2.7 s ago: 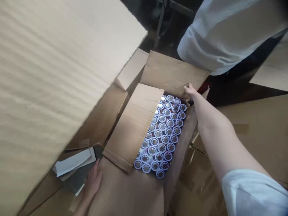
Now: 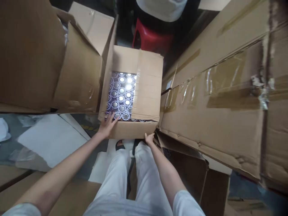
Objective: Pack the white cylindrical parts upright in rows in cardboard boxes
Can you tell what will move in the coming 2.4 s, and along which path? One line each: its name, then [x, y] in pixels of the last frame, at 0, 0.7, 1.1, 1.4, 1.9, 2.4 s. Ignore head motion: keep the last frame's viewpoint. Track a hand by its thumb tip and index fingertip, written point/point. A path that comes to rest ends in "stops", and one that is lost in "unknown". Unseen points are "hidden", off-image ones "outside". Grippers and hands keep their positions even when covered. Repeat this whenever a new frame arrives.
worn cardboard box full of white parts: [130, 93] [124, 91] [132, 89] [140, 90] [135, 85] [130, 87]
left hand: [110, 132]/[118, 117] [95, 122]/[94, 108] [100, 111]/[96, 104] [125, 112]/[129, 108] [99, 99]/[94, 92] [75, 108]/[78, 113]

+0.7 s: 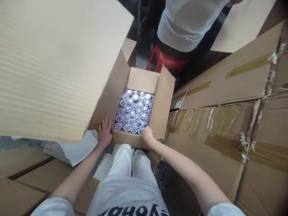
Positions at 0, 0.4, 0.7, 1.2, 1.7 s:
worn cardboard box full of white parts: [136, 109] [143, 108] [150, 108] [146, 106] [141, 107]
left hand: [110, 134]/[111, 122] [115, 126]/[113, 119] [135, 128]/[138, 124] [116, 117]/[113, 110] [98, 122]/[98, 123]
right hand: [145, 133]/[145, 134] [169, 128]/[169, 128] [154, 129]/[153, 127] [164, 108]/[164, 107] [163, 95]/[166, 94]

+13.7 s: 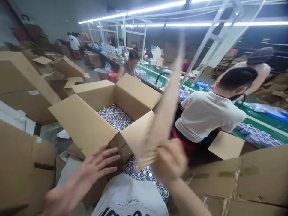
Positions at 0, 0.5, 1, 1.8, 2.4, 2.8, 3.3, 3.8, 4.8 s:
pair of white cylindrical parts with wires: hidden hidden hidden hidden [147, 176] [148, 175] [156, 205] outside [144, 108]
white cylindrical part with wires: hidden hidden hidden hidden hidden hidden [137, 172] [139, 171] [113, 102]

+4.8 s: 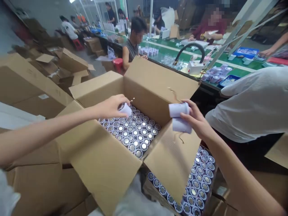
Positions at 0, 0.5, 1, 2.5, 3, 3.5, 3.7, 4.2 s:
pair of white cylindrical parts with wires: [180, 118] [135, 134] [132, 140] hidden hidden hidden hidden hidden
white cylindrical part with wires: [126, 110] [130, 126] [124, 137] hidden hidden hidden hidden hidden
left hand: [127, 118]/[129, 107] [124, 128]/[130, 127] [118, 141]/[126, 138] unknown
right hand: [186, 110]/[187, 100] [137, 137]/[131, 135] [130, 144]/[127, 138] [204, 201]/[201, 196] [172, 202]/[169, 193] [166, 192]/[165, 184] [177, 202]/[175, 196] [180, 200]/[181, 191]

